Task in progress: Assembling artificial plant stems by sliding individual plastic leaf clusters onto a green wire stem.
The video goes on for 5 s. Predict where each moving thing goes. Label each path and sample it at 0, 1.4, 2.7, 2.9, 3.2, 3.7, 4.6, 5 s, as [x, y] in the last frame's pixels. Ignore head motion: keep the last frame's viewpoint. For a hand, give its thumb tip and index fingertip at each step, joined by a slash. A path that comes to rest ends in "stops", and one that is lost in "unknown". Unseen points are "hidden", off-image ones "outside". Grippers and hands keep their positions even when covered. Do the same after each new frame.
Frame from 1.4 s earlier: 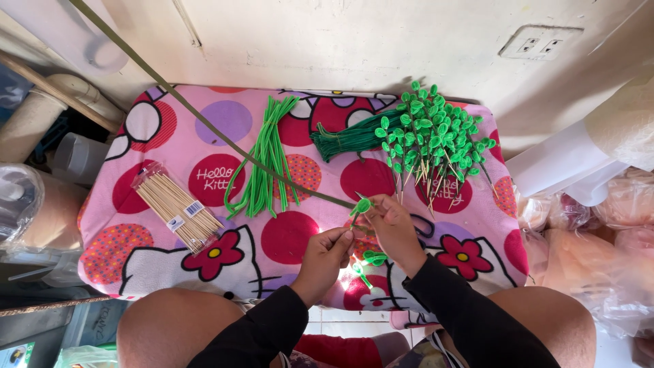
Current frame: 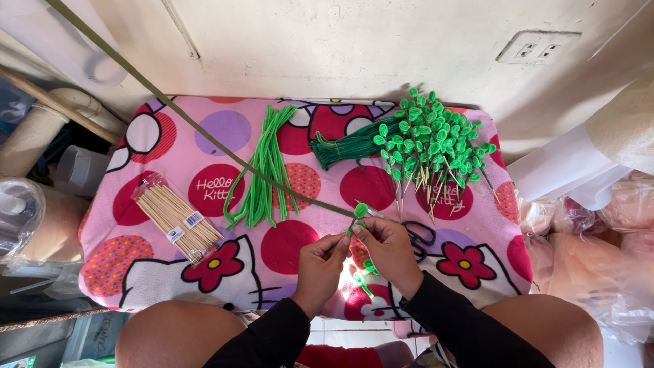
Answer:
wooden stem with green leaves: [355, 223] [358, 242] [351, 222] [349, 224] [347, 226] [347, 224] [353, 226] [357, 236]
left hand: [350, 240]/[354, 229] [353, 250]/[362, 256] [347, 236]/[352, 237] [346, 234]/[349, 235] [343, 234]/[346, 234] [342, 232]/[346, 235] [347, 236]/[354, 237] [351, 244]/[359, 249]
right hand: [354, 227]/[350, 233] [359, 243]/[351, 243] [356, 232]/[353, 238] [357, 231]/[357, 242] [361, 229]/[360, 239] [354, 233]/[352, 242] [354, 228]/[346, 227] [357, 239]/[347, 242]

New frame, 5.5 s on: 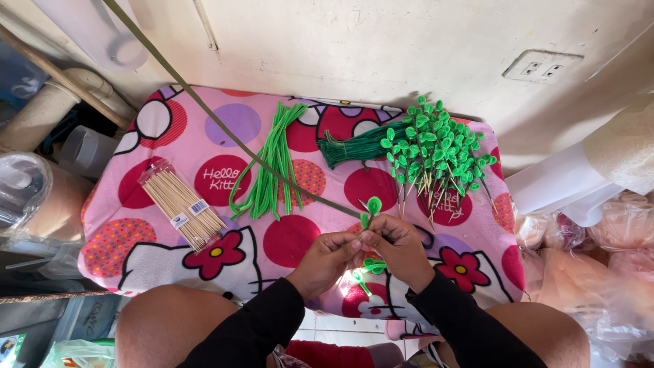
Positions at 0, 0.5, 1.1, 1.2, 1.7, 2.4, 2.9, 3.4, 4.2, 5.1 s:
wooden stem with green leaves: [366, 227] [370, 230] [370, 225] [366, 226] [367, 238] [351, 238] [347, 235] [365, 226] [358, 210] [367, 218]
left hand: [362, 242]/[367, 245] [364, 250]/[368, 253] [360, 246]/[364, 253] [359, 245]/[365, 252] [356, 233]/[357, 221] [355, 236]/[358, 233] [358, 238]/[356, 237] [368, 251]/[365, 254] [351, 231]/[361, 236] [358, 239]/[364, 246]
right hand: [355, 233]/[359, 239] [363, 235]/[371, 247] [361, 233]/[361, 238] [361, 233]/[348, 231] [356, 242]/[367, 250] [344, 251]/[357, 260] [341, 246]/[351, 259] [354, 224]/[361, 238] [365, 225]/[365, 230] [366, 230]/[368, 239]

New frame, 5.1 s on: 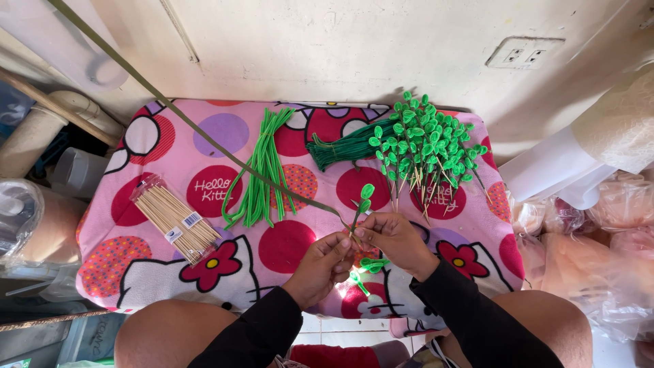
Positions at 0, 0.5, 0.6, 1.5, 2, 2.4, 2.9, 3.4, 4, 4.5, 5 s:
wooden stem with green leaves: [356, 219] [354, 219] [354, 218] [342, 214] [354, 223] [353, 226] [355, 222] [347, 213] [353, 221] stops
long olive floral tape: [207, 138] [208, 138] [209, 138] [212, 140] [210, 139] [211, 141] [209, 139] [196, 149] [204, 146] [211, 137] [211, 140]
green pipe-cleaner leaf: hidden hidden hidden [364, 260] [360, 231] [356, 243] [349, 223] [354, 218] [353, 220] [347, 221] [348, 222]
left hand: [349, 241]/[355, 248] [347, 240]/[351, 245] [347, 240]/[349, 246] [339, 236]/[339, 242] [356, 245]/[356, 249] [353, 248]/[354, 251] [345, 240]/[355, 243] [334, 236]/[339, 230] [344, 239]/[352, 240] [346, 236]/[354, 236] [350, 239]/[359, 239]
right hand: [356, 232]/[359, 240] [354, 230]/[356, 239] [353, 230]/[353, 238] [368, 266]/[369, 262] [357, 238]/[356, 234] [359, 247]/[356, 244] [359, 220]/[355, 222] [357, 226]/[354, 227] [354, 227]/[354, 226] [350, 225]/[350, 227] [350, 227]/[348, 228]

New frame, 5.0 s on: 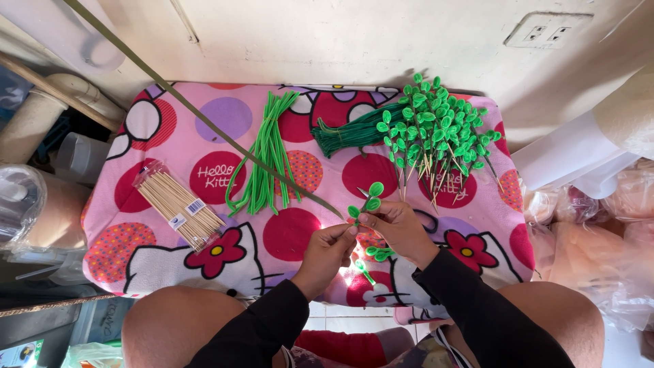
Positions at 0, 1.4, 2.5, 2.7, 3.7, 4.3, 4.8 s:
long olive floral tape: [212, 126] [201, 144] [207, 130] [208, 122] [204, 144] [202, 133] [213, 131]
green pipe-cleaner leaf: [354, 212] [358, 215] [372, 222] [356, 216] [371, 214] [368, 208] [379, 218]
left hand: [355, 228]/[364, 229] [355, 231]/[363, 236] [356, 231]/[361, 231] [355, 228]/[359, 230] [356, 231]/[366, 235] [349, 224]/[360, 229] [358, 239]/[366, 248]
right hand: [356, 217]/[353, 218] [359, 228]/[358, 227] [361, 224]/[350, 218] [360, 223]/[352, 217] [364, 228]/[358, 229] [362, 228]/[362, 232] [360, 232]/[353, 229]

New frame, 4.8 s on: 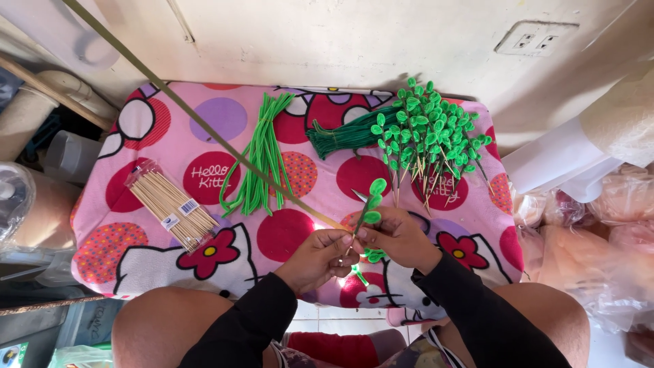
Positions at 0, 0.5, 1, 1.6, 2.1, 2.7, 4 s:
wooden stem with green leaves: [363, 216] [363, 216] [347, 223] [346, 243] [346, 232] [362, 222] [353, 204]
green pipe-cleaner leaf: [372, 218] [358, 220] [340, 223] [338, 231] [337, 223] [357, 212] [357, 199]
left hand: [351, 239]/[360, 248] [356, 241]/[365, 236] [350, 230]/[349, 222] [343, 241]/[343, 239] [347, 229]/[347, 228] [346, 233]/[348, 225] [346, 224]/[349, 226]
right hand: [353, 231]/[347, 228] [357, 237]/[359, 238] [346, 240]/[349, 244] [346, 258]/[348, 268] [341, 237]/[345, 254] [356, 233]/[359, 250] [354, 222]/[349, 221]

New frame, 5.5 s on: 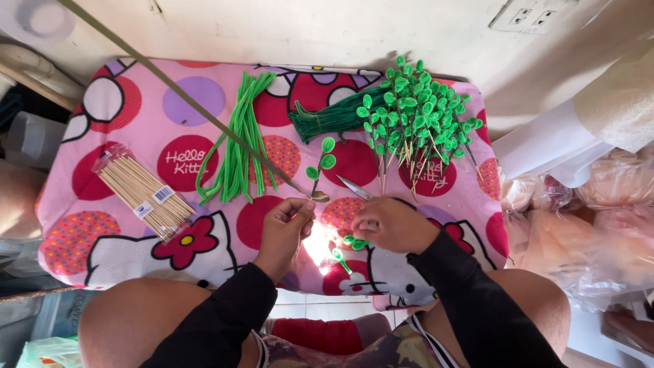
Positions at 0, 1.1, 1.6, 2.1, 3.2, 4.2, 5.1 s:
wooden stem with green leaves: [318, 179] [322, 190] [325, 191] [294, 187] [324, 198] [318, 189] [329, 187]
long olive floral tape: [199, 108] [177, 114] [174, 111] [171, 110] [166, 105] [157, 101] [159, 96]
green pipe-cleaner leaf: [312, 173] [315, 184] [317, 184] [284, 181] [319, 189] [309, 187] [327, 183]
green pipe-cleaner leaf: [352, 240] [337, 207] [353, 179] [337, 195] [335, 220] [342, 205] [336, 195]
left hand: [312, 204]/[313, 209] [331, 219]/[329, 219] [325, 215]/[333, 220] [321, 210]/[322, 210] [334, 229]/[333, 230] [328, 221]/[332, 227] [321, 211]/[322, 215]
right hand: [358, 233]/[356, 230] [332, 213]/[331, 211] [351, 186]/[345, 184] [333, 198]/[332, 193] [338, 217]/[333, 218] [345, 207]/[341, 205] [337, 199]/[335, 200]

